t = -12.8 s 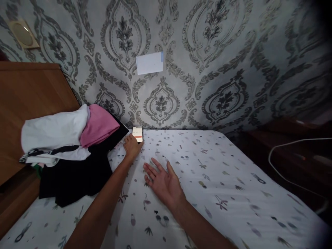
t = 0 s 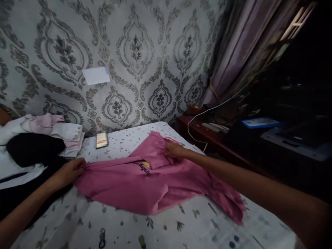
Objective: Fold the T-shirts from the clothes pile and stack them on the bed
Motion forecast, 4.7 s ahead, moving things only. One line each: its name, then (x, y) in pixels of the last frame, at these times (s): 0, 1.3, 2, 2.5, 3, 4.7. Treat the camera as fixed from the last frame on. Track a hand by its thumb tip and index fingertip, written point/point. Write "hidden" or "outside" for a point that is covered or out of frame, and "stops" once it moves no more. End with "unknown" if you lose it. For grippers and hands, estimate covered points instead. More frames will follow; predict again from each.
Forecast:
pink T-shirt with smiley print: (153, 178) (153, 173) (146, 200) (157, 192) (158, 192) (154, 191)
left hand: (84, 169)/(82, 170) (132, 190)/(132, 191) (148, 173)/(141, 174) (167, 137)/(169, 139) (167, 151)/(170, 147) (83, 183)/(87, 178)
right hand: (164, 154)/(166, 153) (214, 184)/(224, 185) (210, 187)/(207, 185) (202, 171)/(205, 172) (215, 180)/(212, 173) unknown

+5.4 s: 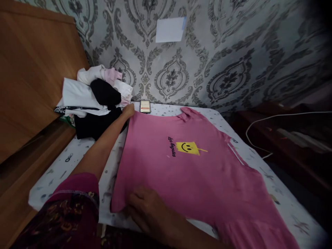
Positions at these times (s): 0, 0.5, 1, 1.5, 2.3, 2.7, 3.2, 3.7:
pink T-shirt with smiley print: (189, 163) (191, 165) (188, 165) (187, 167) (185, 160) (180, 157) (179, 160) (187, 157)
left hand: (135, 112)/(134, 110) (156, 150)/(157, 138) (154, 179)/(159, 158) (133, 177)/(138, 164) (168, 132)/(168, 125) (155, 126)/(156, 121) (181, 121)/(180, 115) (190, 110)/(188, 113)
right hand: (129, 207)/(130, 213) (122, 229)/(116, 207) (174, 176)/(169, 160) (186, 180)/(178, 164) (208, 128)/(203, 124) (193, 113)/(193, 107) (196, 104)/(197, 106) (210, 104)/(213, 106)

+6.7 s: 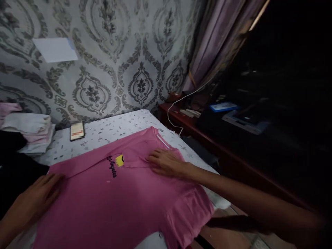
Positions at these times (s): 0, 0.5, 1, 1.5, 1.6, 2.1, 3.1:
right hand: (151, 166)/(146, 161) (161, 157)/(153, 155) (153, 127)/(154, 130) (157, 129)/(156, 128) (155, 128)/(154, 127) (145, 136)/(146, 129) (153, 130)/(153, 128)

